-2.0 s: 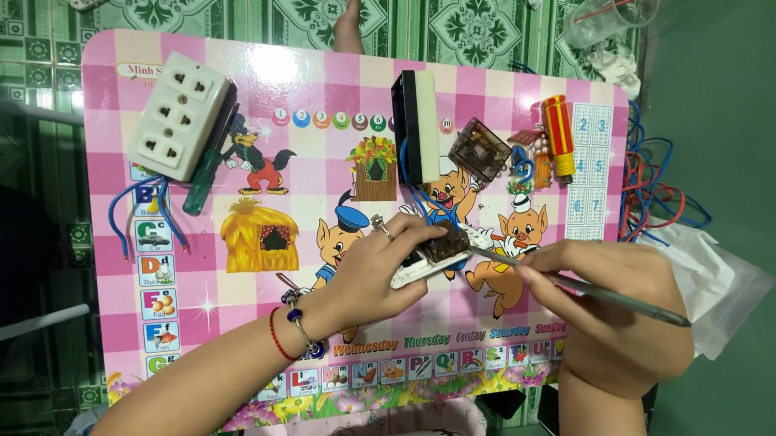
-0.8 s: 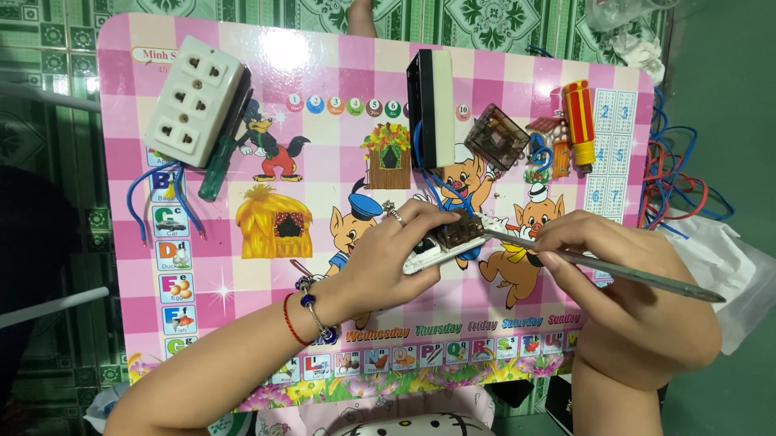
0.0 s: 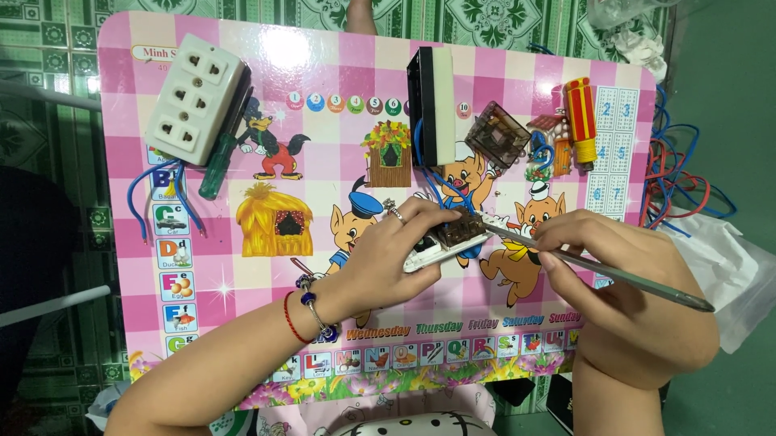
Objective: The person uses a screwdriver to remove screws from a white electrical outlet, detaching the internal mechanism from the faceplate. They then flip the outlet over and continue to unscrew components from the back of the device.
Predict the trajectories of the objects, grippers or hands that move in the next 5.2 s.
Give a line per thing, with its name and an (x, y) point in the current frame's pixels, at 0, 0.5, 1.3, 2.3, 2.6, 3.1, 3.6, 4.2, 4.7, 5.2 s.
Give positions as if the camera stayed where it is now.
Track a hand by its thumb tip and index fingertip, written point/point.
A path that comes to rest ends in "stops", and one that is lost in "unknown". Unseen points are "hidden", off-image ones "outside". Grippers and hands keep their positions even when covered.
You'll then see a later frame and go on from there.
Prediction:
long metal screwdriver shaft: (597, 266) (576, 277) (596, 246) (481, 221) (480, 234) (481, 236) (481, 233) (517, 121) (455, 190) (474, 174)
white outlet faceplate with brown mechanism: (446, 242) (446, 242) (446, 242) (444, 242) (445, 244) (445, 244) (445, 243) (447, 240) (457, 251) (461, 251)
cream and black outlet box with blue wires: (433, 105) (433, 105) (433, 105) (433, 105) (433, 105) (433, 105) (433, 105) (433, 105) (433, 124) (448, 109)
left hand: (435, 265)/(456, 217) (435, 265)/(456, 216) (435, 266)/(456, 217) (434, 267)/(450, 217) (433, 266)/(455, 218) (432, 267)/(455, 219) (434, 266)/(455, 217) (429, 260)/(457, 218) (436, 272)/(452, 237) (453, 275)/(453, 266)
right hand: (547, 260)/(543, 254) (532, 274)/(530, 257) (549, 239)/(544, 232) (482, 231)/(494, 227) (499, 233)/(486, 225) (500, 234)/(487, 226) (502, 229)/(489, 226) (517, 138)/(514, 129) (451, 208)/(447, 204) (468, 187)/(461, 195)

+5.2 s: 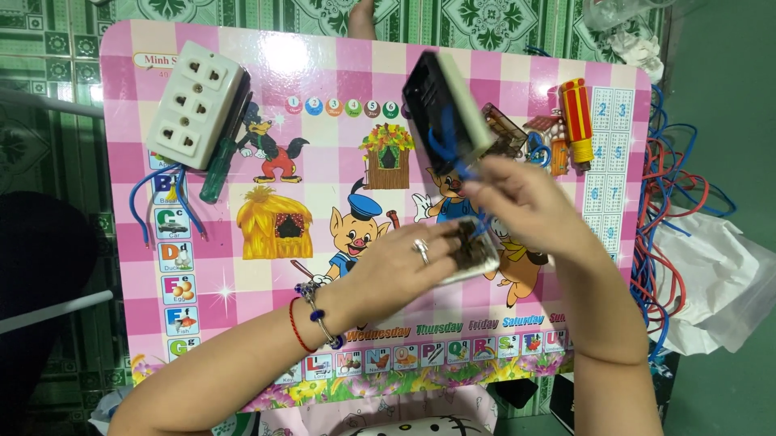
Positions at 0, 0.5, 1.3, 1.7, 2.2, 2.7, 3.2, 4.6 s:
long metal screwdriver shaft: (473, 176) (470, 178) (580, 120) (554, 175) (482, 227) (473, 230) (483, 230) (465, 245)
white outlet faceplate with brown mechanism: (461, 252) (462, 267) (453, 283) stops
cream and black outlet box with blue wires: (446, 111) (426, 131) (411, 200) (419, 217) (414, 222) (411, 226) hidden (416, 218)
left hand: (453, 276)/(453, 267) (455, 301)/(459, 276) (414, 201)/(393, 153) (413, 211)/(406, 153) (398, 229)/(427, 188) (462, 266)/(478, 207) (497, 255)/(503, 248) (433, 245)/(451, 241)
right hand: (467, 188)/(460, 196) (462, 190)/(459, 208) (566, 148)/(565, 133) (525, 188)/(496, 187) (427, 237)/(415, 233) (425, 236)/(420, 233) (428, 232)/(426, 222) (423, 241)/(419, 227)

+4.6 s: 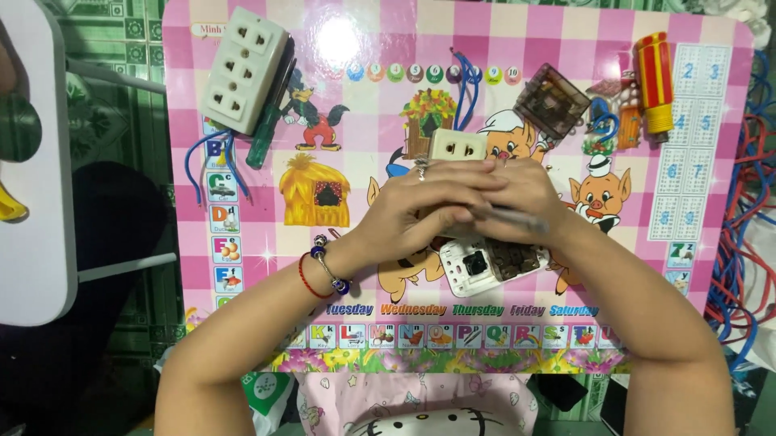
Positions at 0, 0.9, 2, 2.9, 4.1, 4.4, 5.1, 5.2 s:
long metal screwdriver shaft: (507, 217) (488, 186) (512, 172) (518, 177) (594, 134) (596, 142) (525, 171) (534, 181)
left hand: (470, 212)/(490, 208) (465, 205)/(479, 188) (469, 199)/(481, 176) (467, 201)/(475, 183) (451, 201)/(451, 196) (454, 200)/(448, 197) (431, 210)/(440, 200) (431, 209)/(440, 198)
right hand: (462, 214)/(458, 200) (462, 204)/(456, 200) (455, 202)/(445, 197) (455, 200)/(451, 196) (494, 172)/(477, 172) (495, 171)/(479, 171) (463, 196)/(457, 195) (460, 197)/(456, 197)

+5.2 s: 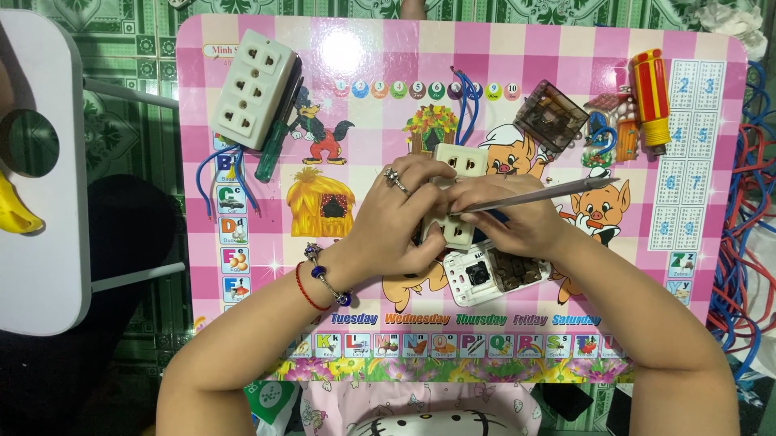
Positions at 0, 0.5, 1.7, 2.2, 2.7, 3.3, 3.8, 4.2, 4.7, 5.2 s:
long metal screwdriver shaft: (533, 195) (526, 195) (574, 164) (560, 182) (551, 213) (550, 219) (553, 231) (588, 152) (581, 150) (578, 148)
left hand: (433, 221)/(442, 211) (436, 219)/(441, 213) (447, 219)/(452, 208) (439, 227)/(442, 218) (438, 226)/(442, 218) (435, 221)/(437, 210) (444, 222)/(452, 212) (450, 221)/(450, 213) (451, 206)/(448, 208) (452, 214)/(448, 213)
right hand: (462, 210)/(457, 211) (461, 214)/(456, 214) (495, 193)/(463, 197) (475, 208)/(466, 211) (463, 214)/(462, 215) (475, 218)/(449, 204) (475, 222)/(467, 216) (507, 191)/(494, 200) stops

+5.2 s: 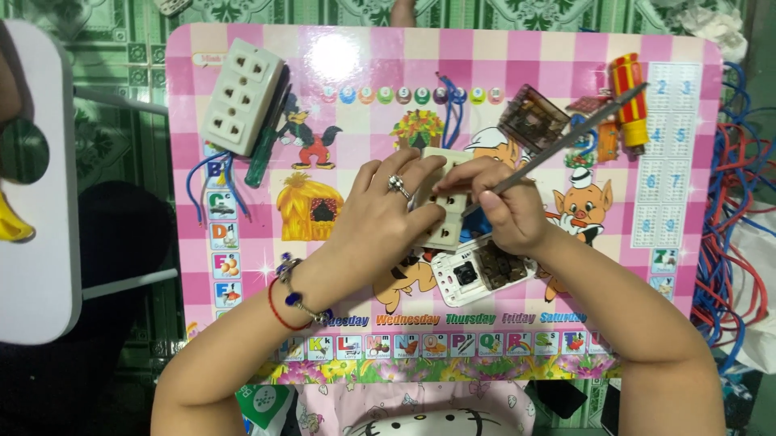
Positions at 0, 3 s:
long metal screwdriver shaft: (555, 148) (544, 135)

